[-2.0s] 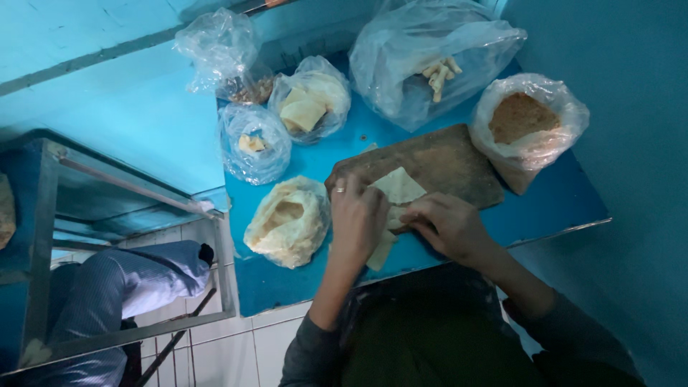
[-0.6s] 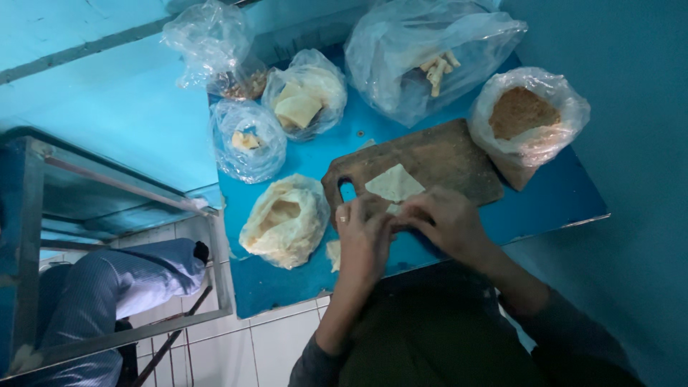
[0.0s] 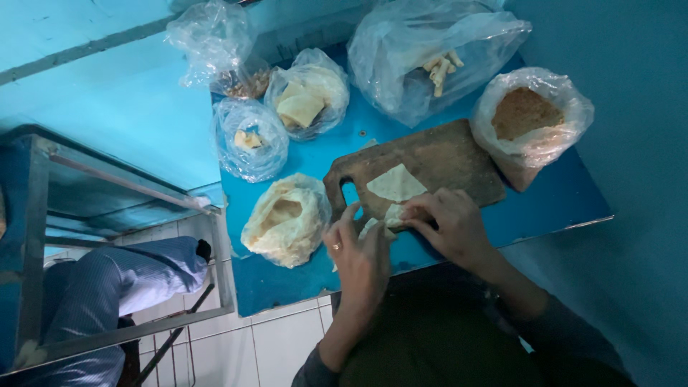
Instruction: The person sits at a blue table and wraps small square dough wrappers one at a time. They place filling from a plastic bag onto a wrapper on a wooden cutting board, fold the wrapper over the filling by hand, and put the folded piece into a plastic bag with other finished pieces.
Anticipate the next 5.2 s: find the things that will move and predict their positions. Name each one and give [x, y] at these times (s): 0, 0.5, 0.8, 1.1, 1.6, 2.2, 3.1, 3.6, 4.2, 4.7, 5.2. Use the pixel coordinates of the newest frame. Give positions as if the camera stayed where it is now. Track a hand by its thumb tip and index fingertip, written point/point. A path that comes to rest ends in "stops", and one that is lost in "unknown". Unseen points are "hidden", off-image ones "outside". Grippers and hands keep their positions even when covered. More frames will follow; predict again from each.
left hand: [385, 238]/[379, 225] [387, 233]/[381, 226] [392, 232]/[386, 224] [395, 233]/[390, 221] [389, 221]/[387, 210] [391, 229]/[386, 220] [395, 230]/[391, 220] [382, 211]/[378, 194] [372, 213]/[365, 205] [402, 231]/[400, 219] [400, 228]/[399, 216]
right hand: [410, 223]/[411, 207] [406, 229]/[409, 211] [408, 226]/[407, 210] [408, 225]/[407, 209] [407, 218]/[405, 205] [407, 226]/[404, 212] [408, 221]/[405, 207] [399, 210]/[391, 197] [397, 211]/[391, 195] [419, 219]/[411, 183] [409, 221]/[415, 182]

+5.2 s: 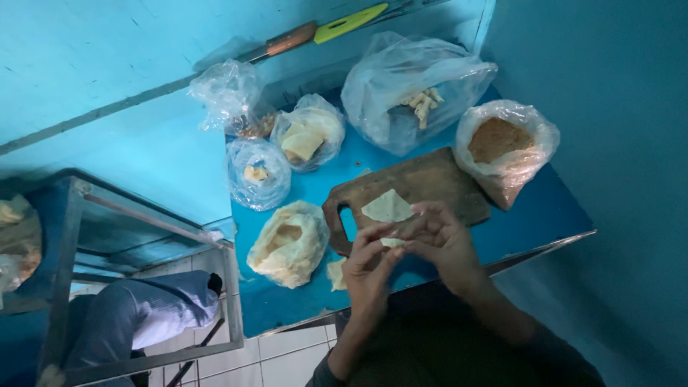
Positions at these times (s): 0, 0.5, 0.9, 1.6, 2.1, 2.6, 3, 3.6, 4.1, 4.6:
pale dough wrapper rolled around filling: [393, 243] [408, 256] [410, 261] [406, 255] [404, 252] [404, 250] [407, 256] [396, 223] hidden hidden
left hand: [400, 252]/[398, 241] [401, 267]/[395, 251] [397, 268]/[399, 258] [403, 265]/[399, 262] [397, 260]/[401, 252] [397, 261]/[395, 245] [403, 265]/[399, 254] [381, 246]/[378, 231] [371, 223]/[368, 206] [370, 208]/[362, 206]
right hand: [409, 246]/[413, 208] [417, 240]/[417, 201] [419, 254]/[415, 217] [413, 260]/[422, 221] [419, 253]/[423, 207] [422, 244]/[420, 203] [420, 253]/[423, 211] [399, 214]/[389, 172] [414, 210]/[404, 177] [399, 206]/[383, 185]

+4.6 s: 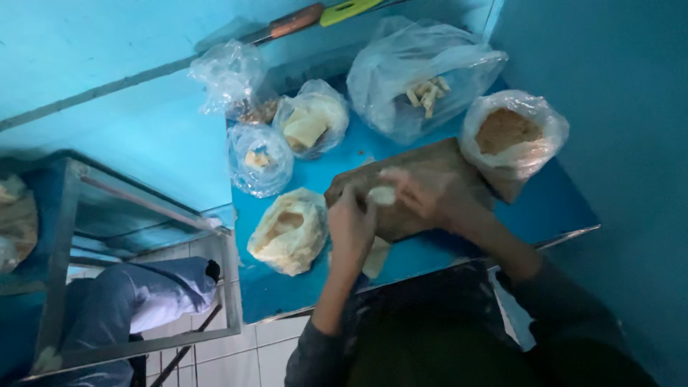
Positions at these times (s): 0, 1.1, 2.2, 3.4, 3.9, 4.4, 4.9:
pale dough wrapper: [382, 196] [391, 211] [391, 210] [401, 208] stops
left hand: [371, 199]/[363, 196] [372, 223]/[367, 202] [376, 219]/[365, 196] [385, 219]/[375, 195] [390, 215]/[386, 187] [392, 218]/[390, 195] [394, 215]/[391, 195]
right hand: [401, 197]/[386, 176] [483, 156]/[468, 109] [397, 222]/[376, 198] [424, 209]/[414, 168] [422, 212]/[412, 169] [427, 214]/[416, 169] [429, 206]/[419, 167]

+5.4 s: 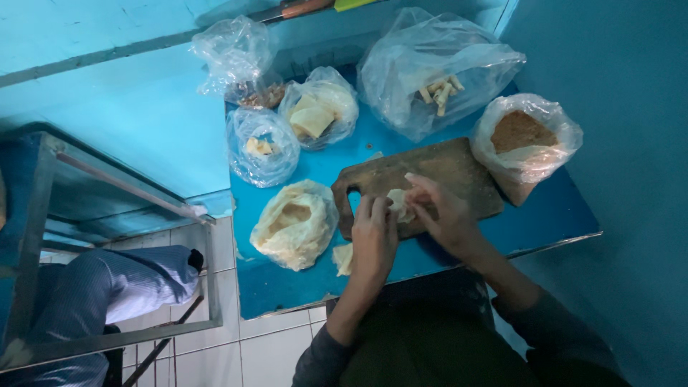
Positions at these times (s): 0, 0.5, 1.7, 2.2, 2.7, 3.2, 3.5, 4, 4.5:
pale dough wrapper: [401, 204] [398, 203] [387, 199] [389, 194] [390, 193] [399, 195] stops
left hand: [393, 212]/[389, 204] [389, 226]/[390, 217] [382, 206]/[379, 188] [381, 202]/[374, 191] [383, 206]/[382, 197] [387, 207]/[385, 193] [391, 208]/[387, 200] [390, 208]/[391, 199] [386, 211]/[395, 195]
right hand: [412, 208]/[411, 175] [412, 215]/[401, 186] [397, 205]/[386, 187] [393, 197]/[387, 175] [397, 206]/[390, 182] [416, 191]/[406, 163] [417, 201]/[414, 171] [418, 197]/[411, 169] [413, 198]/[413, 168]

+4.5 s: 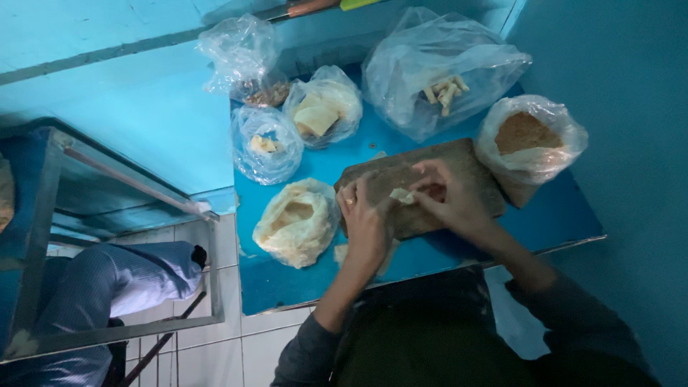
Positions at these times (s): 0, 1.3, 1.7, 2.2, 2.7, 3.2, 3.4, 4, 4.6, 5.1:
pale dough wrapper: [402, 196] [397, 195] [399, 201] [396, 203] [395, 204] [394, 199] [394, 198] [395, 214] [392, 217] [386, 224]
left hand: [389, 210]/[398, 194] [393, 205]/[390, 196] [393, 213]/[394, 194] [386, 210]/[381, 197] [390, 211]/[389, 186] [356, 227]/[351, 204] [362, 228]/[358, 207] [385, 226]/[387, 206] [381, 230]/[382, 212] [382, 238]/[388, 220]
right hand: [415, 198]/[416, 168] [408, 205]/[403, 177] [404, 204]/[406, 183] [407, 215]/[403, 193] [405, 213]/[401, 194] [391, 182]/[388, 161] [399, 194]/[388, 171] [406, 214]/[389, 182] [399, 214]/[389, 189] [414, 220]/[388, 213]

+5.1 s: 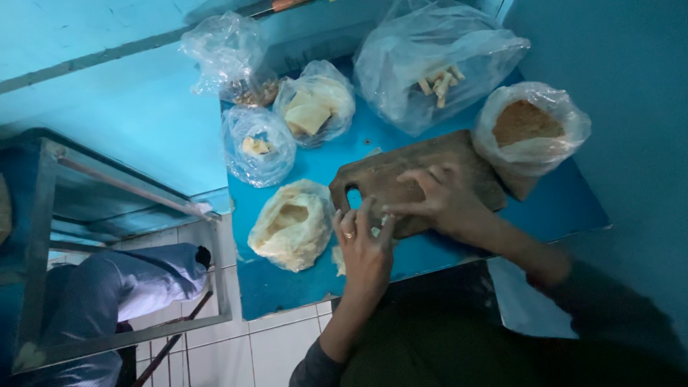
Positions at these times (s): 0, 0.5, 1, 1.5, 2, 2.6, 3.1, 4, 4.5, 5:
pale dough wrapper: [385, 251] [385, 251] [385, 251] [385, 251] [388, 250] [406, 219] [404, 218] [378, 222] [390, 211] [403, 227]
left hand: [382, 233]/[388, 215] [385, 222]/[383, 212] [370, 210]/[369, 183] [375, 232]/[371, 218] [378, 245]/[377, 228] [385, 222]/[377, 206] [394, 230]/[379, 195] [360, 243]/[342, 217] [363, 241]/[349, 218] [370, 241]/[360, 220]
right hand: [415, 214]/[388, 208] [399, 216]/[391, 203] [391, 197]/[387, 175] [394, 206]/[377, 192] [449, 131]/[447, 110] [417, 219]/[417, 173] [416, 210]/[412, 175] [391, 231]/[388, 202] [399, 201]/[393, 181] [416, 213]/[413, 190]

